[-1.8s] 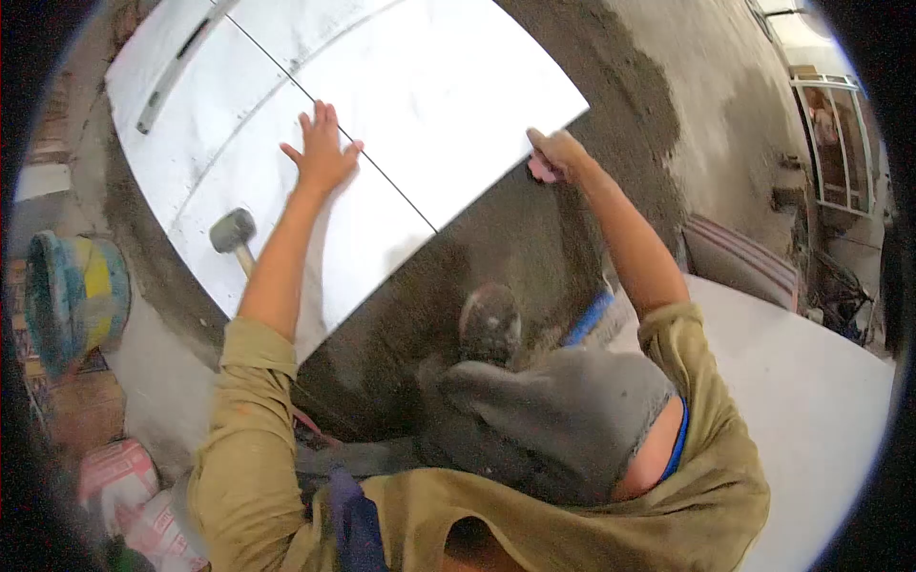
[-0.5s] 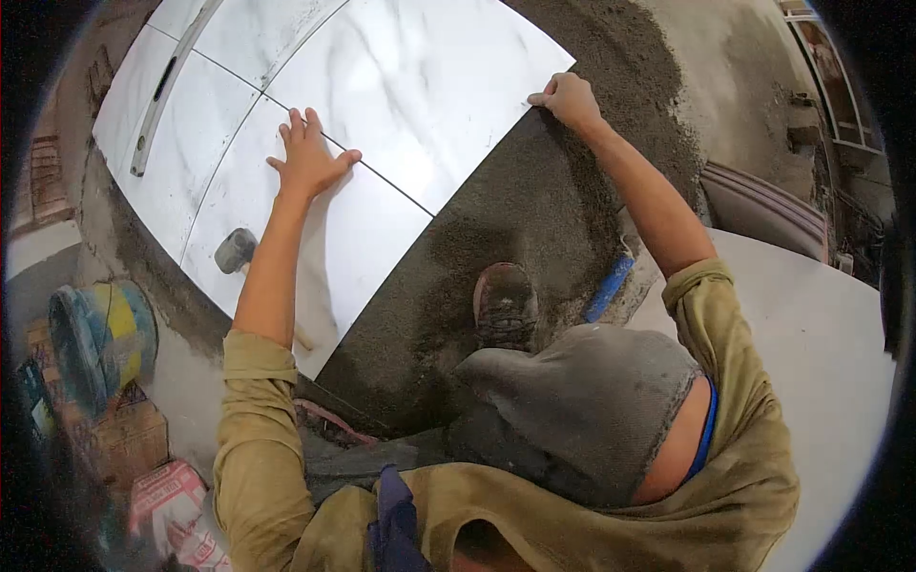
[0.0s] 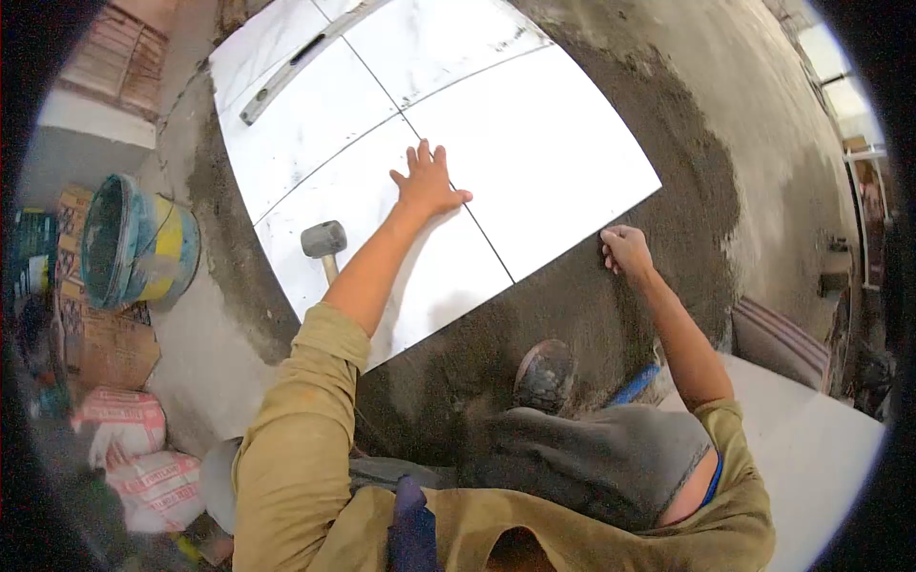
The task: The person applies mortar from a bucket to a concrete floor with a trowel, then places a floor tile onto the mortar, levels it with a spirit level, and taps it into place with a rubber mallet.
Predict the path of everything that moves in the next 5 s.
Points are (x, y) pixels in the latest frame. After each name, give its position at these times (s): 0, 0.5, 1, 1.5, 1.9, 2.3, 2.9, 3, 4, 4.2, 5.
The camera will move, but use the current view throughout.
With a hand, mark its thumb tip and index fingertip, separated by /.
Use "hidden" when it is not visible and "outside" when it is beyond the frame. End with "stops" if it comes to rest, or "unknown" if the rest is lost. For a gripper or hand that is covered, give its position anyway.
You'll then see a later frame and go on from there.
rubber mallet with wooden handle: (331, 265) (331, 265) (331, 265) (331, 265) (359, 279) (581, 203) (651, 162) (648, 161) (532, 117) (473, 115) (543, 95)
left hand: (467, 196)/(435, 147) (466, 199)/(433, 142) (467, 197)/(435, 142) (455, 211)/(431, 160) (358, 241)/(335, 218) (525, 189)/(494, 157) (515, 280)/(496, 241) (516, 280)/(497, 240) (485, 205)/(458, 143) (484, 205)/(456, 143) (485, 201)/(512, 125)
right hand: (603, 230)/(603, 246) (600, 225)/(601, 234) (604, 237)/(612, 240) (584, 247)/(587, 241) (532, 246)/(530, 242) (558, 212)/(564, 224) (640, 167)/(644, 161) (641, 170)/(645, 166) (540, 137)/(542, 152) (490, 133)/(494, 134) (550, 110)/(551, 118)

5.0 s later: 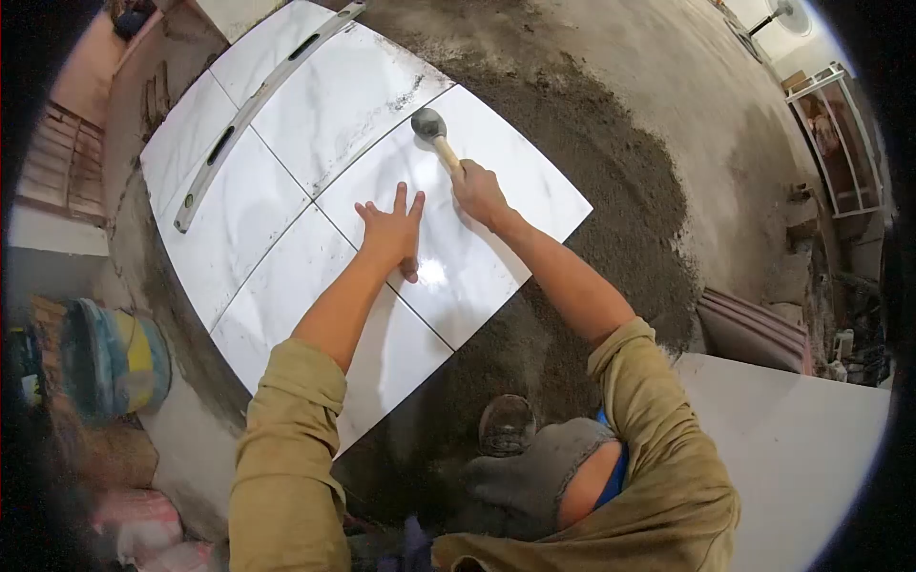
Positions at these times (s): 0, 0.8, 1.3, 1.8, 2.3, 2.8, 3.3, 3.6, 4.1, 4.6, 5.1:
rubber mallet with wooden handle: (445, 152) (423, 186) (424, 203) (344, 319) (336, 325) (336, 325) (336, 325) (336, 325) (336, 325) (336, 325) (331, 311)
left hand: (407, 280)/(419, 193) (401, 276)/(348, 244) (338, 238)/(315, 197) (334, 236)/(320, 192) (322, 198)/(328, 190) (297, 162)/(304, 162) (319, 180)/(327, 170) (313, 193)/(326, 192) (305, 194)/(316, 186) (324, 224)/(335, 208) (327, 326)/(348, 299)
right hand: (454, 167)/(459, 173) (432, 206)/(436, 196) (428, 227)/(447, 221) (330, 356)/(354, 358) (332, 544)/(344, 541) outside outside outside (441, 398)/(447, 392) (526, 336)/(529, 323) (533, 279)/(531, 277)

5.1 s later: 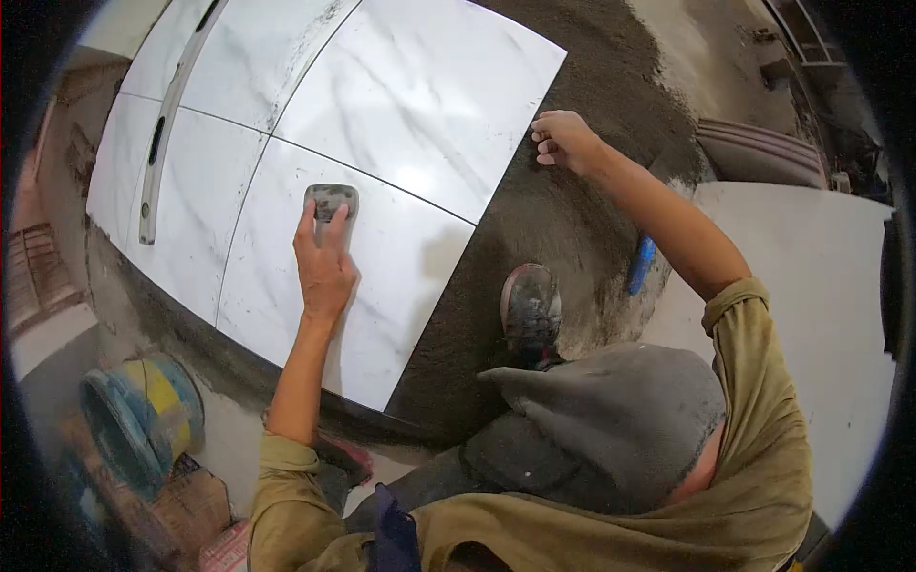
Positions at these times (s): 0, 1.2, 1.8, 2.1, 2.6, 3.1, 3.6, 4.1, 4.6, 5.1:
white marble-pattern floor tile with brown back: (418, 100) (421, 86) (391, 76) (338, 107) (317, 26) (189, 56) (190, 53) (182, 60) (188, 54) (189, 48)
rubber mallet with wooden handle: (329, 229) (303, 249) stops
trowel with blue handle: (647, 246) (647, 246) (647, 246) (647, 246) (647, 246) (647, 246) (647, 246) (684, 140) (602, 37) (558, 8)
left hand: (330, 249)/(343, 207) (392, 163)/(395, 164) (339, 166)/(328, 150) (281, 205)/(281, 185) (294, 189)/(237, 66) unknown
right hand: (532, 125)/(529, 125) (534, 78)/(527, 80) (490, 45)/(485, 44) (414, 63)/(407, 60) (290, 19)/(286, 33) (656, 164)/(674, 156) (664, 209)/(668, 209) (654, 167)/(662, 169) (575, 70)/(589, 68) (537, 35)/(551, 32)

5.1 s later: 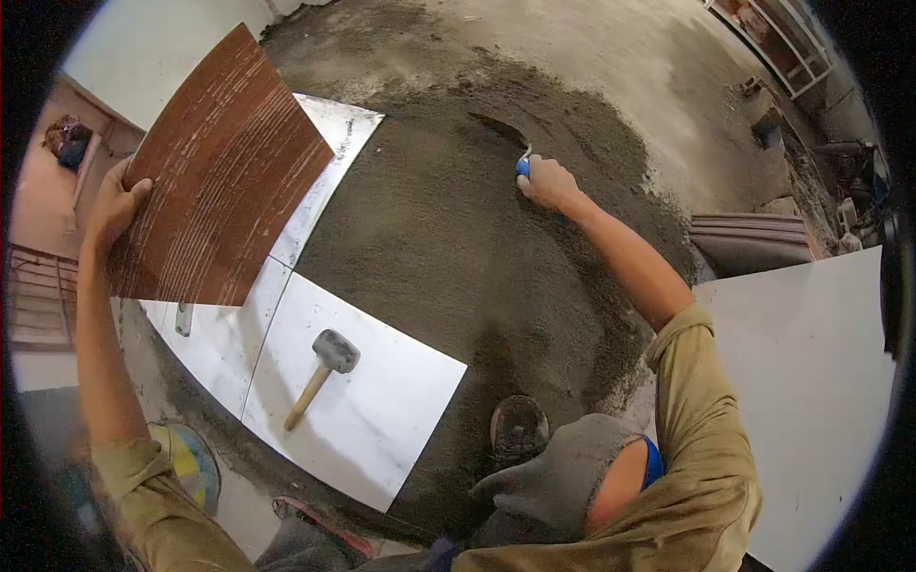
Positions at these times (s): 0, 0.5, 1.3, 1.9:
white marble-pattern floor tile with brown back: (218, 179) (215, 178) (217, 186) (216, 206)
trowel with blue handle: (524, 162) (461, 123) (575, 237) (497, 316)
right hand: (522, 173)/(536, 165) (469, 141)/(477, 139) (585, 235)/(601, 231) (554, 276)/(564, 267)

